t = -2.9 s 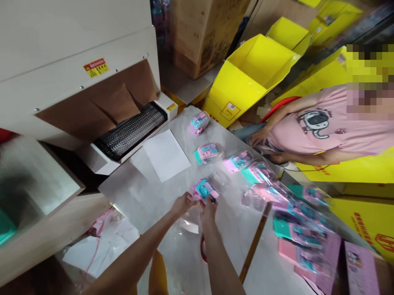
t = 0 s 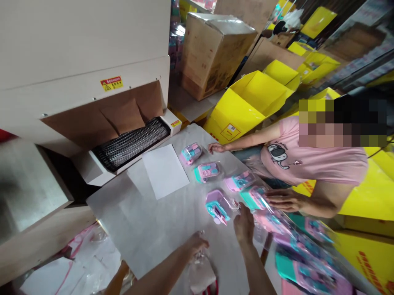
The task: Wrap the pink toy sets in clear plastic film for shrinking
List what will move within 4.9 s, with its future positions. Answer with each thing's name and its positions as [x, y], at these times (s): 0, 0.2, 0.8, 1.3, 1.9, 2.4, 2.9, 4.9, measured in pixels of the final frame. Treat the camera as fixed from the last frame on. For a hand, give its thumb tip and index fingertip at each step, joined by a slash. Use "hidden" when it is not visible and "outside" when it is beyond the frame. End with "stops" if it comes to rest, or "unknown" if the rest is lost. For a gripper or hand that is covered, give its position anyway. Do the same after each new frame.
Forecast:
purple and pink toy set: [219, 206] [219, 206] [224, 195] [267, 180] stops
purple and pink toy set: [191, 153] [191, 153] [191, 153] [191, 154] [178, 165] [172, 214] [174, 231] [176, 209]
clear plastic film: hidden [216, 248] [214, 235] [129, 215] [121, 211] [170, 258] stops
right hand: [240, 215]/[238, 203] [244, 212]/[242, 201] [228, 213]/[233, 200] [200, 160]/[195, 148] [177, 161]/[182, 157] [173, 196]/[173, 196] [177, 203]/[178, 202] [185, 228]/[183, 214]

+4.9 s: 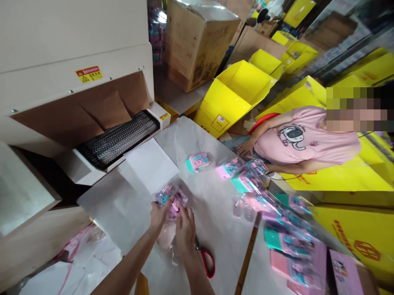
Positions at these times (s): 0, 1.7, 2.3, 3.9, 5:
purple and pink toy set: [172, 199] [168, 207] [164, 211] [156, 222] [141, 224]
red-handled scissors: [205, 259] [205, 259] [205, 259] [201, 254] [163, 258]
left hand: [171, 196]/[161, 201] [166, 210]/[160, 203] [161, 219]/[157, 203] [159, 237]/[152, 215] [131, 237]/[126, 210]

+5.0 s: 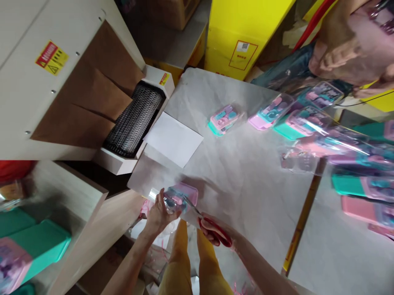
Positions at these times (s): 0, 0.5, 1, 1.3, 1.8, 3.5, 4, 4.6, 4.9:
purple and pink toy set: [180, 197] [181, 200] [185, 205] [181, 200] [177, 203] [187, 196] [189, 195] [190, 189] [193, 186]
red-handled scissors: [208, 225] [214, 226] [213, 230] [237, 205] [240, 201] stops
clear plastic film: hidden hidden hidden hidden hidden hidden hidden [186, 192] [189, 184]
left hand: [176, 208]/[164, 189] [177, 214]/[165, 191] [183, 223]/[175, 194] [178, 214]/[166, 190] [170, 216]/[165, 190] [181, 211]/[170, 190] [188, 210]/[173, 194] [192, 203]/[180, 182] [187, 193]/[183, 177]
right hand: [200, 221]/[201, 224] [201, 223]/[208, 227] [202, 224]/[205, 230] [231, 207]/[233, 204] [185, 204]/[181, 205] [202, 189]/[202, 193] [202, 190]/[197, 194] [198, 202]/[202, 186] [194, 194]/[199, 180]

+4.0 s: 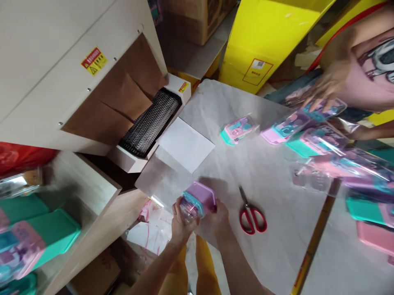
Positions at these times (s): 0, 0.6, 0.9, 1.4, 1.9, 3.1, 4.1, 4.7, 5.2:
purple and pink toy set: [198, 202] [200, 195] [203, 193] [201, 192] [202, 190] [211, 193] [211, 188] [211, 193] [254, 170]
clear plastic film: hidden [195, 197] [199, 190] [175, 194] [194, 210] [203, 231] [212, 227] [194, 240] [176, 251]
left hand: [197, 216]/[182, 199] [201, 209]/[191, 187] [197, 198]/[194, 182] [185, 187]/[187, 186] [191, 190]/[199, 184] [209, 202]/[206, 189] [217, 196]/[210, 184] [209, 210]/[199, 191] [183, 216]/[183, 207]
right hand: [211, 197]/[206, 201] [206, 209]/[212, 194] [202, 200]/[210, 188] [200, 196]/[207, 182] [200, 196]/[204, 180] [217, 189]/[219, 185] [221, 187]/[220, 186] [211, 202]/[213, 188] [264, 164]/[281, 164]

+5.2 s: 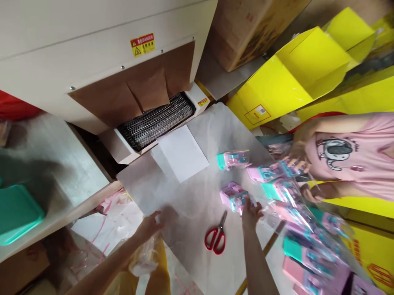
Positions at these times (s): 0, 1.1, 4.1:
clear plastic film: [145, 258] [150, 250] hidden
right hand: [246, 196]/[256, 200] [242, 191]/[254, 188] unknown

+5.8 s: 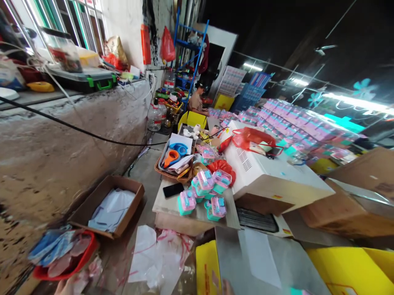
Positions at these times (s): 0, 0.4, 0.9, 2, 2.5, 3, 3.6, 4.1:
teal and pink toy set: [203, 183] [204, 181] [208, 189] [279, 260] [295, 265] [306, 268] [292, 255] [288, 249]

